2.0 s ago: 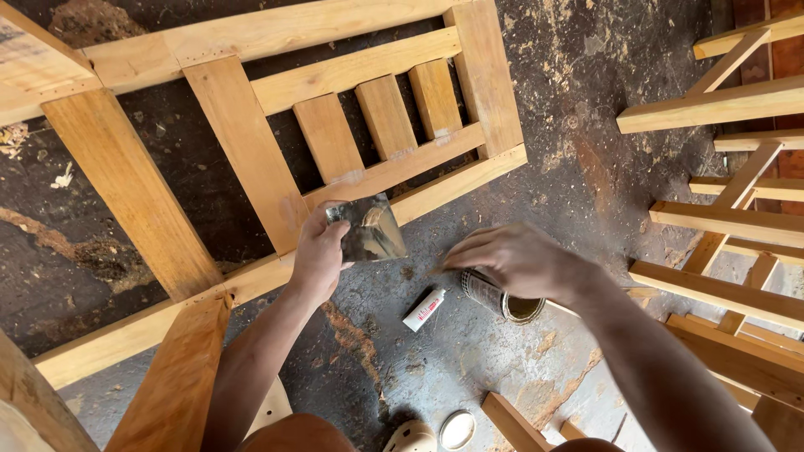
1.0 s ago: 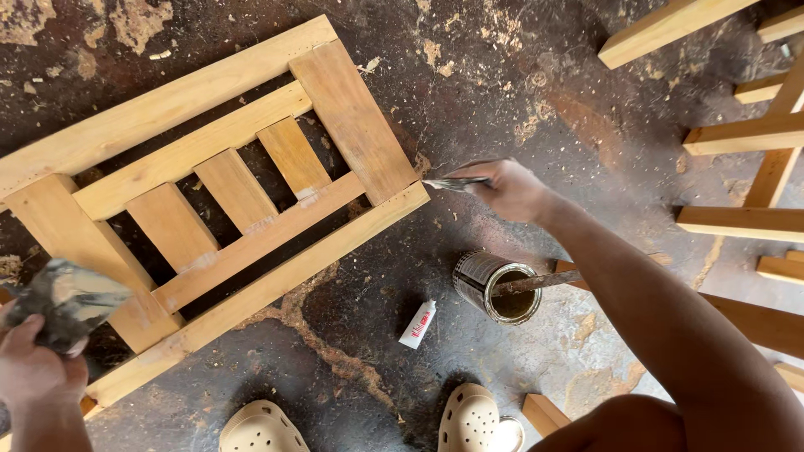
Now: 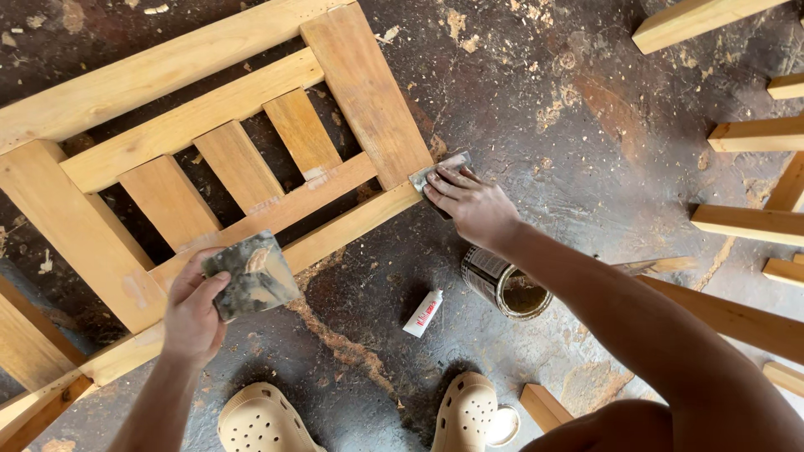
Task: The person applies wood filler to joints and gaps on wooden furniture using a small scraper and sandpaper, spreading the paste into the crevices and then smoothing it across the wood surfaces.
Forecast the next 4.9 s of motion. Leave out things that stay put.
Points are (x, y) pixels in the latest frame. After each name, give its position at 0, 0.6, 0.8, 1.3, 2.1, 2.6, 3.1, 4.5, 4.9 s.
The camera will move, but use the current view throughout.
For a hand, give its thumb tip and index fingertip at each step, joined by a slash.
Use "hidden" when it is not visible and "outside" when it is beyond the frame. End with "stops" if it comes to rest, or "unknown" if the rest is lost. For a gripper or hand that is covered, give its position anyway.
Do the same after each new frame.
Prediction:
wooden chair frame with slatted back: (83, 236) (83, 236) (83, 236) (83, 236) (83, 236) (83, 236) (83, 236) outside hidden
square metal scraper with a patch of filler: (251, 276) (345, 259) (348, 265) (364, 254) (295, 257) (304, 261) (326, 259) (375, 267) (388, 259)
thin metal scraper blade: (441, 175) (387, 272) (412, 263) (402, 331) (425, 190) (418, 205) (478, 184) (459, 191) (490, 179)
left hand: (224, 273)/(233, 255) (317, 262)/(323, 247) (325, 260)/(334, 245) (335, 238)/(344, 222) (275, 252)/(281, 233) (283, 256)/(289, 237) (306, 254)/(311, 242) (357, 253)/(375, 239) (371, 250)/(372, 229)
right hand: (458, 202)/(429, 188) (402, 280)/(381, 254) (436, 272)/(409, 265) (425, 312)/(387, 329) (449, 213)/(413, 194) (448, 214)/(411, 205) (479, 180)/(481, 172) (476, 186)/(474, 183) (516, 179)/(508, 168)

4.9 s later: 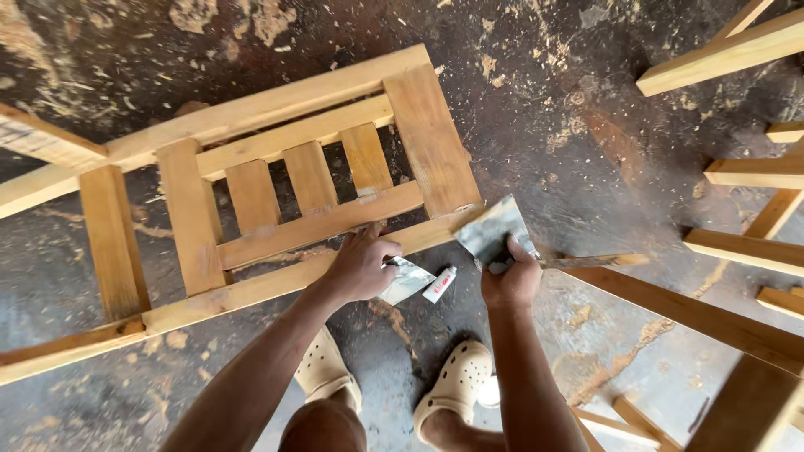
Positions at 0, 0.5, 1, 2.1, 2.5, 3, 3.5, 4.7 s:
wooden chair frame with slatted back: (195, 218) (165, 293) (24, 409) outside outside outside outside hidden
square metal scraper with a patch of filler: (404, 280) (373, 384) outside outside outside outside outside hidden
thin metal scraper blade: (498, 234) hidden hidden outside outside outside outside outside
left hand: (394, 271)/(398, 256) (369, 368)/(369, 360) outside outside outside outside outside unknown
right hand: (517, 239)/(514, 228) (503, 329)/(488, 307) (552, 404)/(536, 367) outside outside outside outside outside

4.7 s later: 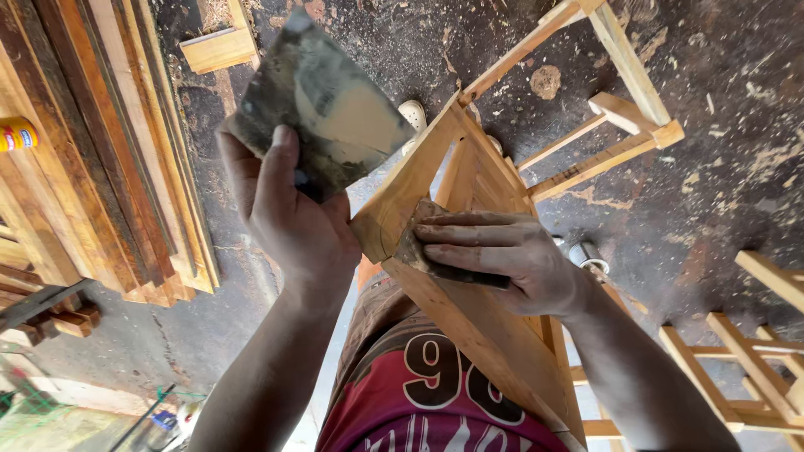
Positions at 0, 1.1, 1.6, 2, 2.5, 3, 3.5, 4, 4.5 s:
wooden chair frame with slatted back: (484, 195) (467, 210) stops
square metal scraper with a patch of filler: (322, 110) (381, 233) (453, 228) (453, 250) (326, 156) (320, 163) (387, 143) (404, 151) (400, 149)
thin metal scraper blade: (442, 247) (559, 201) (587, 263) (556, 339) (484, 293) (447, 234) (432, 245) (495, 267) (519, 237)
left hand: (285, 134)/(275, 122) (346, 241)/(340, 234) (420, 239)/(423, 180) (415, 260)/(410, 225) (293, 203)/(276, 169) (299, 182)/(281, 169) (364, 152)/(351, 140) (387, 157)/(376, 142) (382, 162)/(372, 147)
right hand: (453, 276)/(431, 244) (548, 248)/(525, 218) (578, 289)/(583, 249) (568, 316)/(574, 273) (550, 271)/(483, 263) (471, 245)/(441, 232) (485, 277)/(444, 240) (507, 304)/(480, 278) (567, 279)/(537, 262)

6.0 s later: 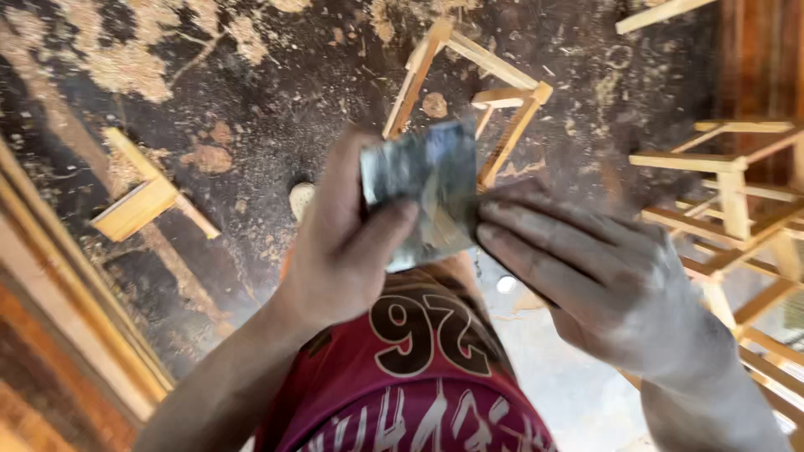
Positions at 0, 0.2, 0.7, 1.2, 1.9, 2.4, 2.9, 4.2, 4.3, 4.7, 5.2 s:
square metal scraper with a patch of filler: (421, 195) (430, 105) (451, 109) (547, 120) (595, 178) (598, 174) (597, 151) (527, 154) (523, 154) (526, 149) (566, 187)
thin metal scraper blade: (502, 239) (555, 197) (561, 166) (601, 169) (592, 211) (664, 242) (618, 254) (569, 189) (565, 191) (583, 177) (655, 236)
left hand: (404, 199)/(399, 175) (410, 132)/(395, 115) (436, 110)/(426, 87) (529, 104)/(536, 84) (591, 173)/(593, 164) (592, 155)/(595, 152) (590, 133)/(593, 131) (513, 153)/(509, 135) (510, 153)/(504, 135) (513, 149)/(504, 133) (555, 167)/(547, 156)
right hand: (546, 258)/(512, 244) (587, 242)/(559, 213) (582, 193)/(565, 163) (602, 200)/(628, 163) (601, 245)/(609, 210) (654, 263)/(670, 238) (605, 264)/(619, 237) (570, 215)/(572, 189) (571, 219)/(569, 191) (599, 204)/(592, 180) (661, 252)/(680, 228)

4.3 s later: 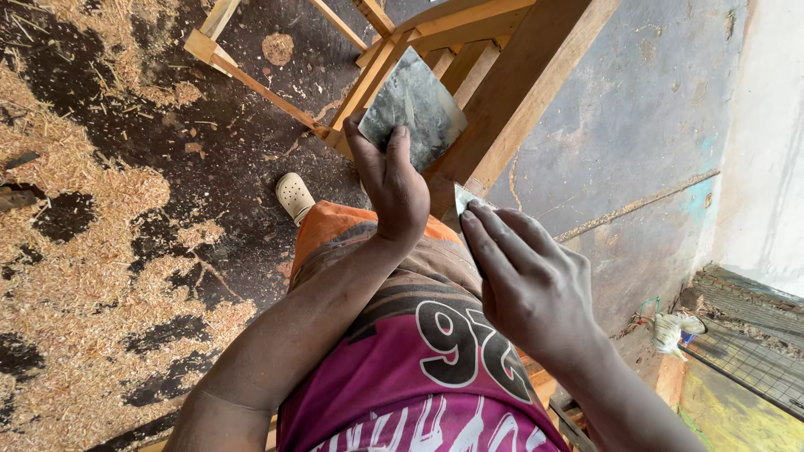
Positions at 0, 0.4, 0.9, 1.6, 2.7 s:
square metal scraper with a patch of filler: (412, 110) (411, 99) (468, 196) (575, 220) (469, 76)
thin metal scraper blade: (469, 206) (478, 182) (592, 234) (601, 327) (637, 151)
left hand: (395, 128)/(375, 104) (396, 120)/(373, 97) (438, 198)/(427, 157) (547, 211)/(550, 184) (452, 78)/(442, 59)
right hand: (493, 238)/(471, 212) (514, 208)/(489, 183) (605, 252)/(623, 206) (650, 345)/(624, 321) (622, 185)/(623, 149)

